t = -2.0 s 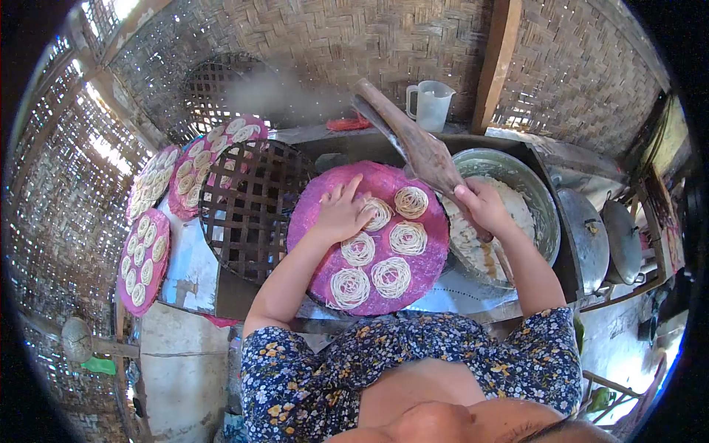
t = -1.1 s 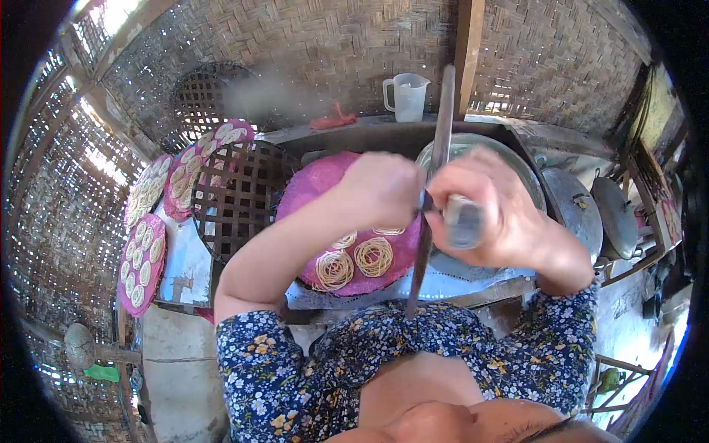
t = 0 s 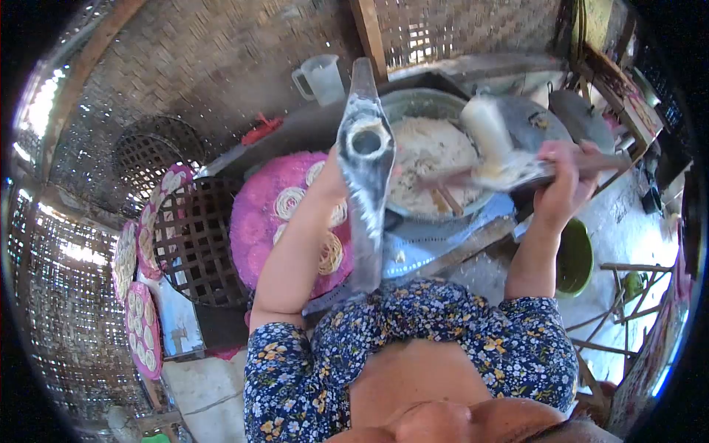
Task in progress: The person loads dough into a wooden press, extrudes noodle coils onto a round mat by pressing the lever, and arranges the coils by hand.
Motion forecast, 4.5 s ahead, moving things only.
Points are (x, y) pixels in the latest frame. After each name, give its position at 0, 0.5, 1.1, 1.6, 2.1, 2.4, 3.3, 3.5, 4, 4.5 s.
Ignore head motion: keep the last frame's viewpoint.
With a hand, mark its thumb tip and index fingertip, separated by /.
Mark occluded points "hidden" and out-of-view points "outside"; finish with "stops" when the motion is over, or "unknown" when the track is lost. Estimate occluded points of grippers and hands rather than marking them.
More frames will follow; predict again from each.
wooden press handle with white plunger: (510, 172) (334, 198) (211, 234) (216, 243) (209, 253) (215, 253) (203, 270) (200, 279) (213, 266) (202, 281)
wooden press handle with metal cylinder: (366, 144) (197, 246) (153, 323) (154, 323) (154, 327) (152, 326) (153, 338) (154, 344) (157, 334) (151, 345)
left hand: (390, 163)/(390, 139) (207, 246)/(207, 216) (151, 326)/(144, 304) (155, 329)/(147, 306) (155, 330)/(146, 307) (156, 332)/(147, 310) (155, 343)/(146, 323) (155, 351)/(147, 331) (156, 339)/(148, 317) (154, 351)/(145, 330)
right hand: (563, 149)/(580, 141) (398, 259)/(391, 240) (400, 265)/(400, 262) (401, 267)/(400, 266) (410, 264)/(402, 249) (405, 264)/(395, 258) (421, 194)/(411, 180) (416, 259)/(405, 252) (413, 269)/(405, 261) (422, 204)/(422, 201)

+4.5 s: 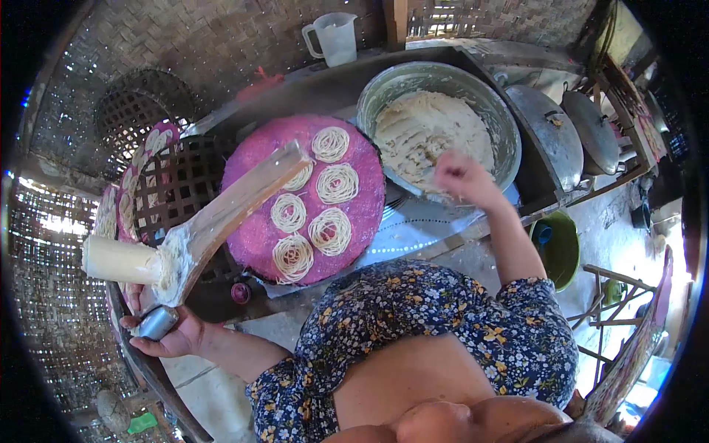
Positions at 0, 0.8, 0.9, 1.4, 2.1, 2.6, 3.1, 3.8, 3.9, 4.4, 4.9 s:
wooden press handle with white plunger: (184, 259) (197, 255) (195, 258) (205, 266) (334, 227) (412, 191) (404, 194) (403, 198) (399, 197) (408, 187) (406, 195)
wooden press handle with metal cylinder: (131, 338) (136, 333) (131, 332) (133, 324) (174, 220) (416, 117) (408, 116) (419, 124) (414, 120) (378, 101) (393, 108)
wooden-handled dough spoon: (460, 181) (466, 184) (466, 166) (506, 148) (495, 141) (503, 100) (488, 97) (483, 93) (483, 98) (460, 138) (454, 136)
left hand: (135, 345)/(123, 322) (136, 343)/(124, 312) (132, 345)/(121, 310) (131, 344)/(120, 302) (232, 215)/(214, 175) (434, 127)/(422, 101) (426, 121)/(408, 110) (431, 131)/(411, 120) (425, 126)/(408, 116) (395, 114)/(394, 98) (407, 106)/(411, 104)
right hand: (436, 185)/(436, 181) (452, 180)/(462, 173) (462, 178)/(468, 171) (507, 154)/(505, 153) (508, 145)/(504, 146) (542, 123)/(518, 115) (485, 125)/(491, 112) (479, 126)/(487, 119) (487, 125)/(492, 116) (470, 151)/(479, 143) (467, 149)/(475, 149)

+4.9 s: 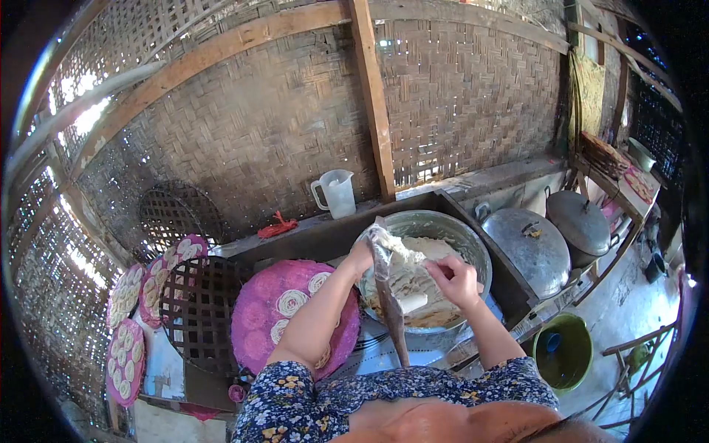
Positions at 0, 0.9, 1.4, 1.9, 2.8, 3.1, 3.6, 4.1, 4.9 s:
wooden press handle with white plunger: (392, 312) (396, 292) (292, 276) (259, 320) (168, 419) (175, 409) (177, 402) (195, 398) (314, 300)
wooden press handle with metal cylinder: (379, 249) (284, 265) (288, 303) (236, 335) (190, 408) (203, 403) (204, 395) (220, 394) (303, 326)
wooden-handled dough spoon: (434, 267) (459, 298) stops
left hand: (389, 247)/(392, 245) (299, 249)/(314, 227) (309, 322)/(301, 295) (273, 345)/(245, 311) (200, 406)/(190, 377) (218, 404)/(209, 371) (218, 402)/(211, 370) (224, 402)/(214, 370) (220, 263)/(244, 251)
right hand: (431, 270)/(438, 269) (433, 286)/(374, 288) (326, 338)/(301, 286) (274, 343)/(249, 274) (358, 289)/(357, 294) (353, 342)/(350, 344) (359, 307)/(358, 312) (360, 375)/(360, 371) (366, 319)/(365, 326)

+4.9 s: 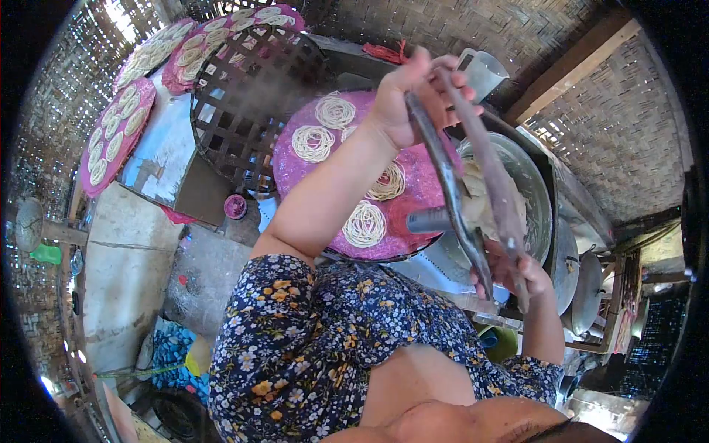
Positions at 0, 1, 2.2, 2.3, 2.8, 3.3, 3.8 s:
wooden press handle with white plunger: (501, 199) (493, 220) (495, 220) (503, 215) (510, 188) (487, 177) (501, 180)
wooden press handle with metal cylinder: (456, 213) (450, 202) (463, 197) (474, 193) (482, 181) (461, 177) (472, 172)
left hand: (410, 47)/(454, 63) (370, 49)/(411, 94) (442, 194)/(440, 205) (437, 202)/(432, 203) (415, 29)/(476, 62) (397, 40)/(443, 46) (386, 15)/(446, 23)
right hand: (527, 264)/(477, 243) (509, 308)/(498, 261) (507, 297)/(497, 255) (513, 291)/(500, 252) (534, 262)/(495, 251) (506, 213)/(491, 237) (519, 230)/(502, 235)

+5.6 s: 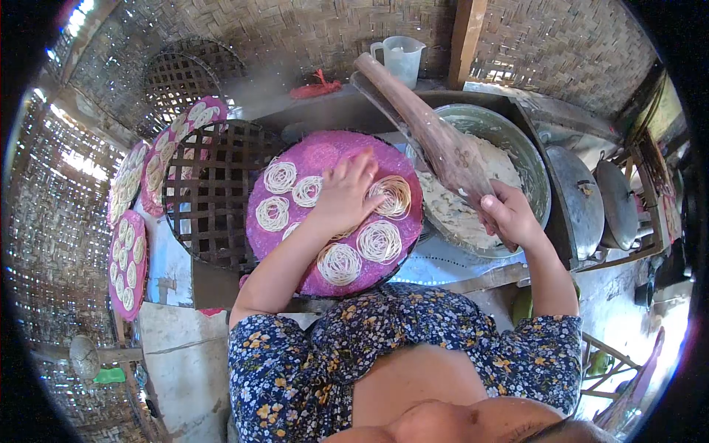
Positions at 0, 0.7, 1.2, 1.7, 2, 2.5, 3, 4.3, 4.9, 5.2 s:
wooden press handle with white plunger: (452, 157) (218, 287) (214, 296) (233, 292) (298, 217) (424, 182) (407, 185) (393, 182) (423, 197) (429, 193)
wooden press handle with metal cylinder: (419, 155) (258, 291) (247, 294) (273, 296) (272, 226) (398, 187) (381, 195) (367, 193) (403, 212) (399, 200)
round tray with pink mesh mat: (335, 214) (337, 213) (346, 212) (345, 207) stops
left hand: (380, 196)/(374, 166) (205, 260)/(219, 243) (194, 268)/(205, 252) (235, 263)/(244, 247) (313, 241)/(294, 225) (386, 208)/(376, 195) (271, 104)/(315, 76) (226, 98)/(268, 73) (302, 107)/(346, 98) (394, 178)/(402, 180)
right hand: (482, 196)/(479, 205) (415, 161)/(409, 166) (429, 194)/(421, 191) (411, 277)/(401, 266) (442, 268)/(431, 249) (458, 219)/(414, 250) (451, 193)/(444, 229) (445, 206)/(456, 213) (471, 231)/(476, 241) (472, 228)/(473, 235)

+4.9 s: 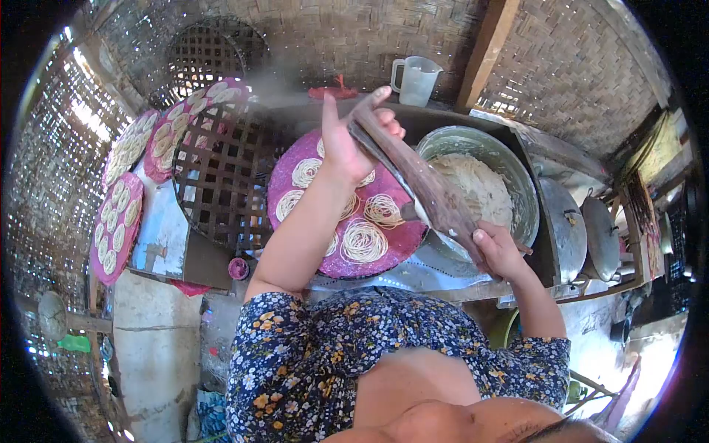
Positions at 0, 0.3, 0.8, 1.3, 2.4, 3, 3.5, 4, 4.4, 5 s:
wooden press handle with white plunger: (434, 194) (436, 195) (459, 176) (525, 95) (563, 259) (557, 219) (386, 242) (378, 246) stops
wooden press handle with metal cylinder: (414, 206) (408, 197) (436, 170) (476, 129) (397, 207) (419, 209) (279, 198) (277, 207) (281, 207) (274, 210)
left hand: (340, 94)/(382, 93) (403, 180)/(408, 185) (393, 196)/(383, 174) (456, 153)/(448, 142) (408, 225)/(419, 194) (436, 225)/(453, 179) (322, 234)/(313, 213) (319, 241)/(308, 220) (323, 243)/(311, 220) (316, 242)/(307, 223)
right hand: (472, 234)/(473, 246) (472, 230)/(471, 239) (484, 214)/(473, 225) (508, 115)/(518, 94) (613, 238)/(621, 223) (592, 244)/(589, 239) (467, 232)/(480, 213) (431, 262)/(443, 256) (421, 261)/(434, 244) (423, 251)/(440, 229)

